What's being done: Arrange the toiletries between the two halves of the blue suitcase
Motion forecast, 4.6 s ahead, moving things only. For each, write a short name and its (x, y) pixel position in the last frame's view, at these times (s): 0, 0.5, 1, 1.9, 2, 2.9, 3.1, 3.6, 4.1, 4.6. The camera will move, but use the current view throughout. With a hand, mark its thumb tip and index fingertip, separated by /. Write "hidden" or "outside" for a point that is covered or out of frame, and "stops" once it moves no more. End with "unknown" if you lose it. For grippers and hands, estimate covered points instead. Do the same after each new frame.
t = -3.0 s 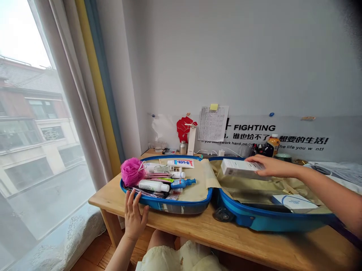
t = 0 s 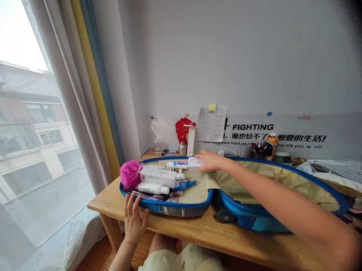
white and blue box: (193, 162) (190, 172) stops
black cylindrical bottle: (264, 207) (264, 207) (264, 207) (244, 179) (239, 180) (173, 194) (172, 194) (181, 195) stops
right hand: (200, 170)/(195, 159) (190, 178)/(188, 169) (219, 168)/(217, 169) (252, 182)/(248, 180) unknown

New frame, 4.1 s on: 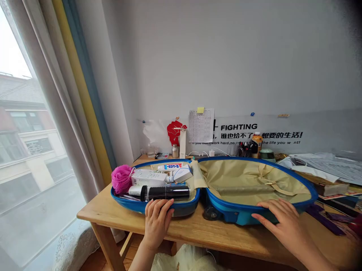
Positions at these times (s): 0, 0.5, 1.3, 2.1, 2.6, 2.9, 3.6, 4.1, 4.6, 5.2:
blue suitcase: (206, 192) (199, 193) (187, 193) stops
long white carton: (149, 178) (149, 178) (149, 178) (149, 178) (149, 178) (149, 178) (149, 178) (132, 177) (157, 156) (217, 195)
black cylindrical bottle: (165, 193) (165, 193) (134, 189) (157, 165) (223, 204) (220, 208) (215, 208) stops
left hand: (169, 208)/(172, 199) (157, 207)/(157, 203) (127, 194)/(131, 190) (153, 175)/(151, 163) (217, 210)/(214, 196) (213, 216)/(215, 203) (207, 182)/(208, 178) (126, 176)/(133, 170) (152, 161)/(153, 151) (212, 204)/(211, 188)
right hand: (253, 215)/(257, 208) (234, 214)/(240, 212) (239, 216)/(234, 203) (265, 216)/(257, 202) stops

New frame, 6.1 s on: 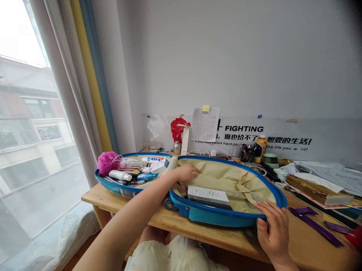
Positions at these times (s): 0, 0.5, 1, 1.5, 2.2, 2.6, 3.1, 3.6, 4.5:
white and blue box: (157, 167) (157, 167) (157, 167) (157, 167) (157, 167) (157, 167) (157, 167) (166, 153) hidden
toothpaste tube: (154, 160) (154, 160) (157, 159) (166, 144) (228, 180) (228, 182) stops
left hand: (195, 175)/(197, 171) (154, 161)/(153, 156) (152, 162)/(151, 157) (157, 146)/(159, 140) (221, 182)/(221, 176) unknown

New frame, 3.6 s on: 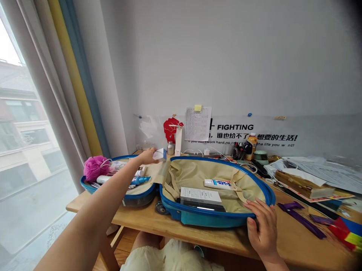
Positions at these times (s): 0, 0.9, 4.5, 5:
white and blue box: (158, 155) hidden (233, 200) (233, 200)
small white bottle: (104, 180) (104, 180) (121, 167) (191, 170)

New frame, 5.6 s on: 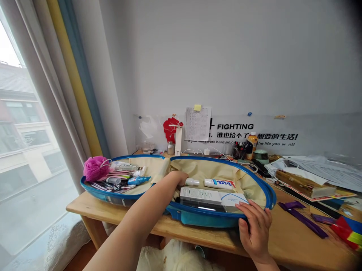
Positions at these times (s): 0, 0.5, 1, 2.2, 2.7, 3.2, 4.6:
small clear bottle: hidden hidden hidden hidden (184, 154) (193, 174) (192, 178)
left hand: (182, 189)/(187, 183) (181, 189)/(189, 180) (191, 177)/(191, 172) (129, 169)/(129, 164) (178, 160)/(182, 152) (191, 180)/(191, 174) (193, 180)/(192, 176)

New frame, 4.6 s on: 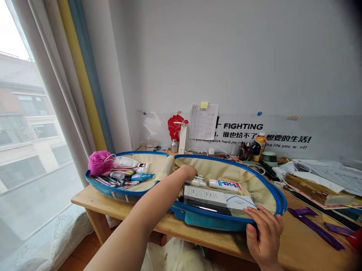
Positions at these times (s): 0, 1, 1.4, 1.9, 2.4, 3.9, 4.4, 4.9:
small blue spray bottle: (141, 177) (141, 177) (142, 176) (151, 151) (209, 164) (222, 177) stops
left hand: (197, 179)/(196, 175) (143, 161)/(142, 164) (147, 174)/(148, 171) (154, 158)/(151, 157) (209, 160)/(207, 159) (216, 179)/(213, 176) (175, 154)/(172, 151) (128, 167)/(128, 164)

